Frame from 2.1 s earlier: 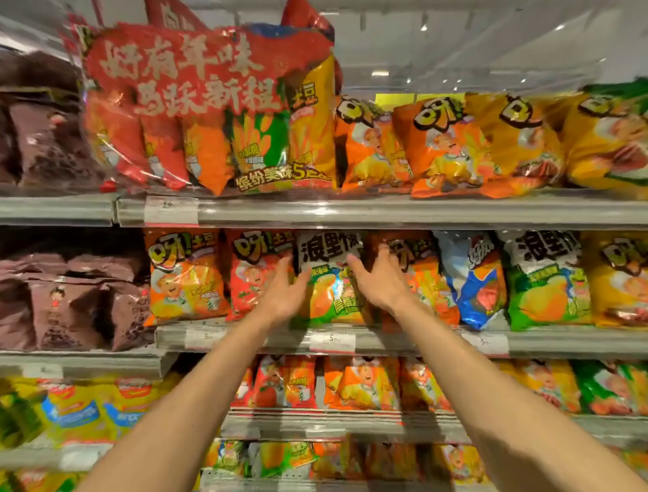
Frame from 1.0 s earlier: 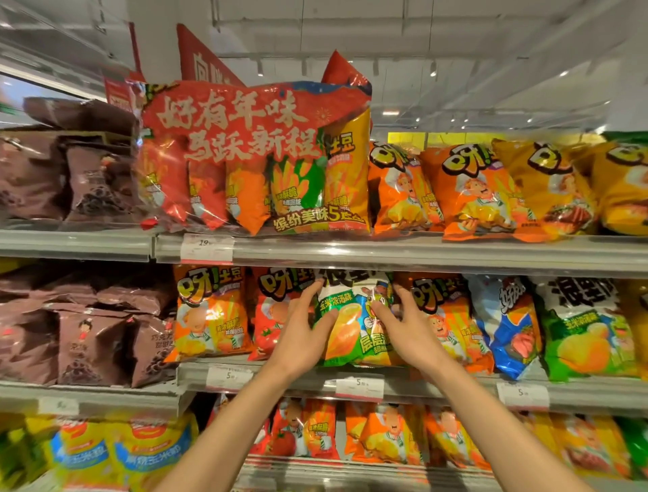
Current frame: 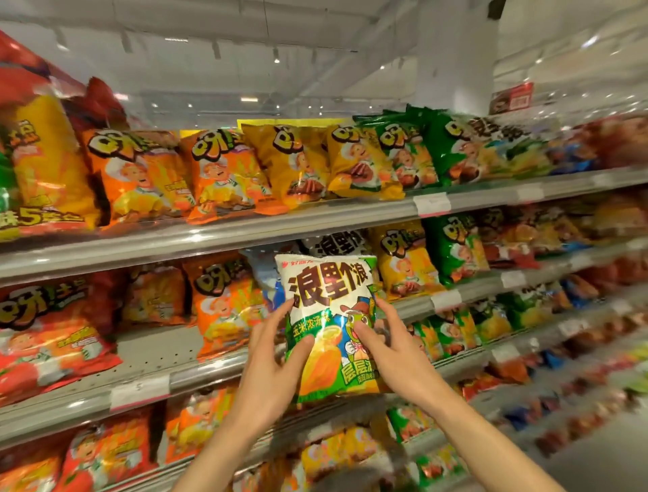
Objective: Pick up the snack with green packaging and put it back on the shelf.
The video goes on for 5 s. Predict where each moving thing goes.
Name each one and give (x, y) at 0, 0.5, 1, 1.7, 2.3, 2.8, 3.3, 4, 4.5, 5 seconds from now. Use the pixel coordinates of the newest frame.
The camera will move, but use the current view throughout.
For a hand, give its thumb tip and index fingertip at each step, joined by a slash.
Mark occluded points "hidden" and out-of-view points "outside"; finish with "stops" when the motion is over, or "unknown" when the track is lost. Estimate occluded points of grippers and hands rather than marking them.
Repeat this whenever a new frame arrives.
green and white chip bag: (332, 325) (518, 299) (531, 254) (543, 235) (544, 232) (534, 233) (525, 233) (503, 240) stops
red tomato snack bag: (493, 238) (493, 238) (493, 238) (493, 238) (478, 245) (490, 248) (542, 249) (550, 252) (530, 257) (488, 286)
left hand: (311, 338)/(294, 299) (500, 304)/(480, 272) (529, 254)/(503, 232) (539, 237)/(518, 218) (538, 233)/(519, 212) (529, 234)/(509, 212) (519, 230)/(500, 211) (500, 238)/(480, 225) (562, 237)/(530, 229) (535, 267)/(494, 251)
right hand: (357, 320)/(371, 291) (543, 292)/(539, 277) (550, 249)/(548, 240) (562, 225)/(541, 222) (522, 225)/(516, 228) (534, 216)/(528, 209) (587, 217)/(579, 208) (596, 229)/(587, 220) (582, 235)/(567, 225) (525, 269)/(509, 256)

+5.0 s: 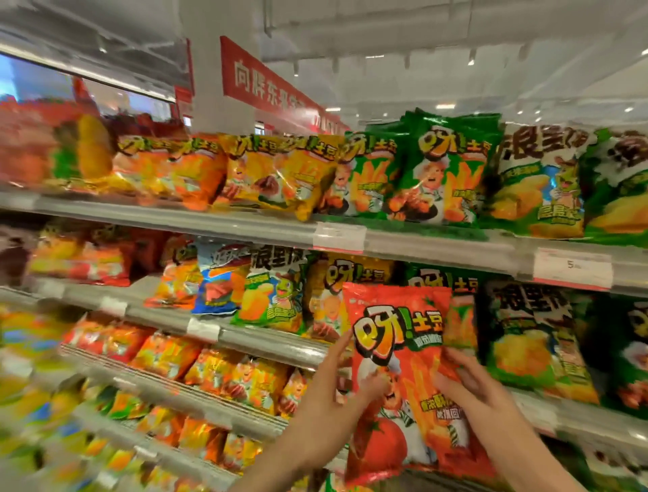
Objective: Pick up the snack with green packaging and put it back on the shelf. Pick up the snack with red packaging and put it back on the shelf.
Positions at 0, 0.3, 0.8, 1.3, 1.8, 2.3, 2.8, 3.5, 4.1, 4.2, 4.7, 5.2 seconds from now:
red tomato snack bag: (405, 380) (249, 366) (181, 306) (187, 290) (162, 291) (251, 283) (271, 288) stops
green and white chip bag: (271, 289) (271, 289) (284, 287) (288, 294) (292, 300) (327, 339) (341, 355) (349, 376) (636, 478) (643, 469) (574, 384) (552, 374)
green potato stick bag: (630, 355) (630, 355) (630, 355) (630, 355) (630, 355) (630, 355) (630, 355) (630, 355) (630, 355) (630, 355) (630, 355) outside
left hand: (384, 373)/(354, 322) (223, 359)/(209, 318) (163, 301)/(154, 273) (170, 283)/(164, 253) (143, 287)/(138, 254) (235, 269)/(228, 246) (252, 276)/(247, 261) (287, 359)/(299, 316) outside/(583, 385) outside/(591, 377) (587, 380)/(546, 332) (597, 374)/(563, 331)
right hand: (430, 380)/(436, 351) (264, 358)/(283, 335) (256, 271)/(293, 257) (243, 268)/(297, 275) (249, 272)/(303, 262) (276, 305)/(341, 278) (287, 317)/(352, 289) (296, 331)/(375, 308) outside outside outside outside

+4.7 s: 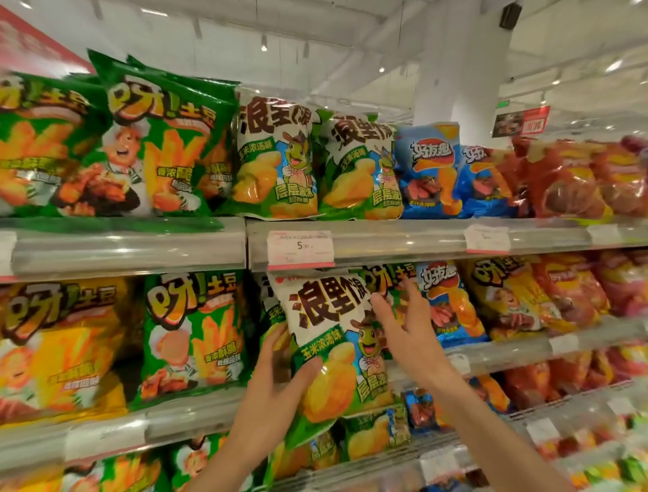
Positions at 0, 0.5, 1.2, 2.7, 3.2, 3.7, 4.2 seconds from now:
green and white chip bag: (332, 350) (339, 343) (380, 323) (365, 301) stops
green potato stick bag: (390, 294) (390, 309) (471, 311) (397, 368) outside outside outside
left hand: (320, 359)/(289, 319) (330, 348)/(302, 314) (386, 316)/(340, 287) (410, 384)/(338, 342) outside unknown
right hand: (371, 299)/(404, 272) (388, 296)/(404, 301) (476, 292)/(479, 275) (410, 351)/(404, 321) outside/(69, 419) unknown

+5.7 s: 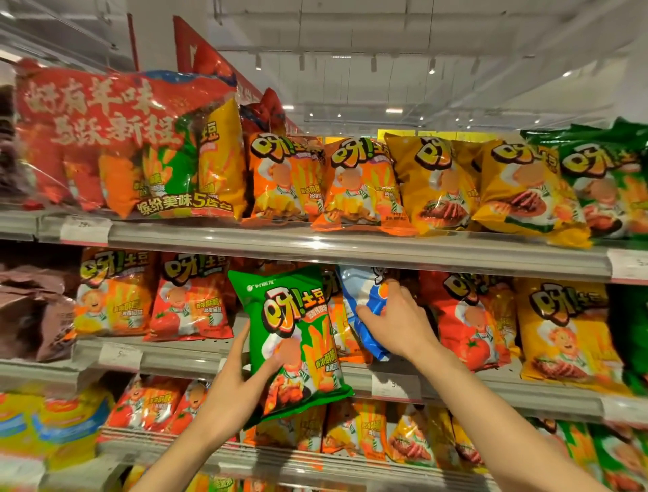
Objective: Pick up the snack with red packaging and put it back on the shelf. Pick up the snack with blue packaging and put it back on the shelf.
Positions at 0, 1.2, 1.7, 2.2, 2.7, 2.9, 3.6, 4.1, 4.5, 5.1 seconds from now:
green potato stick bag: (292, 340) (397, 316) (399, 317) (391, 305) stops
blue chip bag: (367, 309) (519, 345) (518, 342) (430, 350) (532, 414) outside outside outside outside outside
left hand: (282, 353)/(254, 311) (406, 314)/(368, 283) (404, 321)/(370, 295) (434, 344)/(425, 333) (490, 388)/(483, 368) (637, 424)/(620, 401) outside outside outside outside
right hand: (360, 305)/(384, 290) (518, 374)/(550, 334) (512, 372)/(541, 331) (435, 382)/(453, 323) (557, 431)/(559, 358) outside outside outside outside outside

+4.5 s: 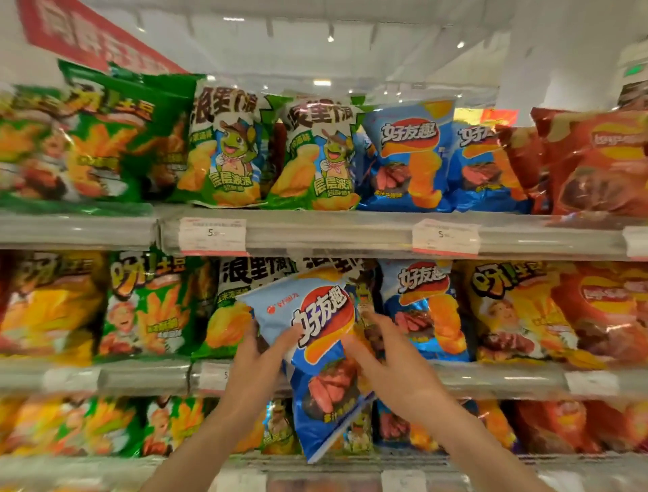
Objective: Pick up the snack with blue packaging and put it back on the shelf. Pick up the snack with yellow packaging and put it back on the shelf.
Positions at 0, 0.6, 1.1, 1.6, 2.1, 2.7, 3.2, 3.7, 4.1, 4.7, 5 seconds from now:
blue chip bag: (319, 355) (384, 355) (440, 346) (508, 314) (533, 309) (529, 309) (539, 313) (539, 313) hidden hidden hidden
yellow potato stick bag: (518, 309) (518, 309) (523, 308) (618, 324) (625, 335) (635, 333) (579, 343) (415, 352) (37, 424) outside outside
left hand: (299, 329)/(285, 306) (352, 325)/(341, 307) (400, 314)/(388, 299) (466, 276)/(454, 261) (508, 288)/(467, 258) (495, 289)/(445, 257) (559, 312)/(515, 297) (410, 337)/(359, 306) (44, 400)/(12, 362) outside outside
right hand: (345, 335)/(361, 306) (473, 303)/(525, 279) (497, 308)/(545, 279) (595, 327)/(641, 287) (590, 338)/outside (595, 340)/outside (573, 364)/(613, 304) (406, 395)/(441, 307) (49, 446)/(105, 354) outside outside

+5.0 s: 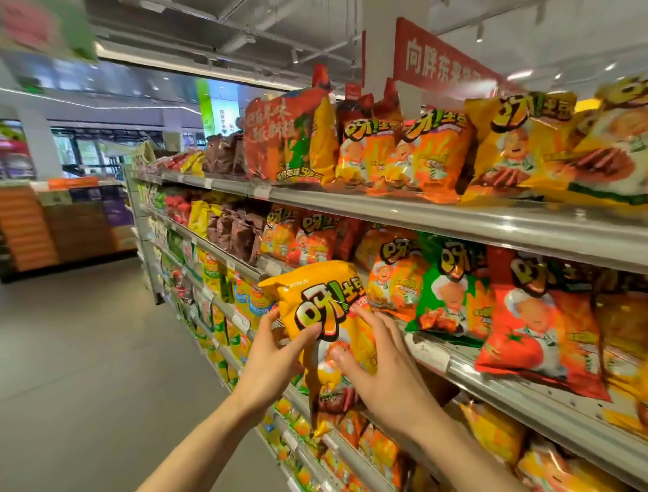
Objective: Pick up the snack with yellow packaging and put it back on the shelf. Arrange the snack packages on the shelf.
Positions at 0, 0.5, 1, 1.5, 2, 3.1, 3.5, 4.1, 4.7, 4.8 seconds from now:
yellow potato stick bag: (326, 335) (308, 272) (346, 257) (355, 262) (346, 257) stops
orange potato stick bag: (278, 231) (278, 231) (278, 231) (278, 231) (278, 231) (265, 227) (253, 232) (293, 257) (395, 300) (391, 295)
left hand: (320, 327)/(295, 307) (295, 254)/(285, 249) (329, 239)/(329, 230) (337, 244)/(342, 234) (297, 234)/(299, 226) (256, 220)/(259, 209) (242, 230)/(246, 216) (281, 259)/(285, 236) (381, 302)/(375, 260) (377, 297)/(372, 255)
right hand: (337, 347)/(353, 302) (302, 268)/(319, 247) (331, 242)/(360, 241) (336, 252)/(360, 246) (330, 247)/(352, 238) (270, 233)/(288, 225) (257, 230)/(273, 224) (298, 260)/(322, 251) (488, 317)/(529, 310) (502, 316)/(574, 314)

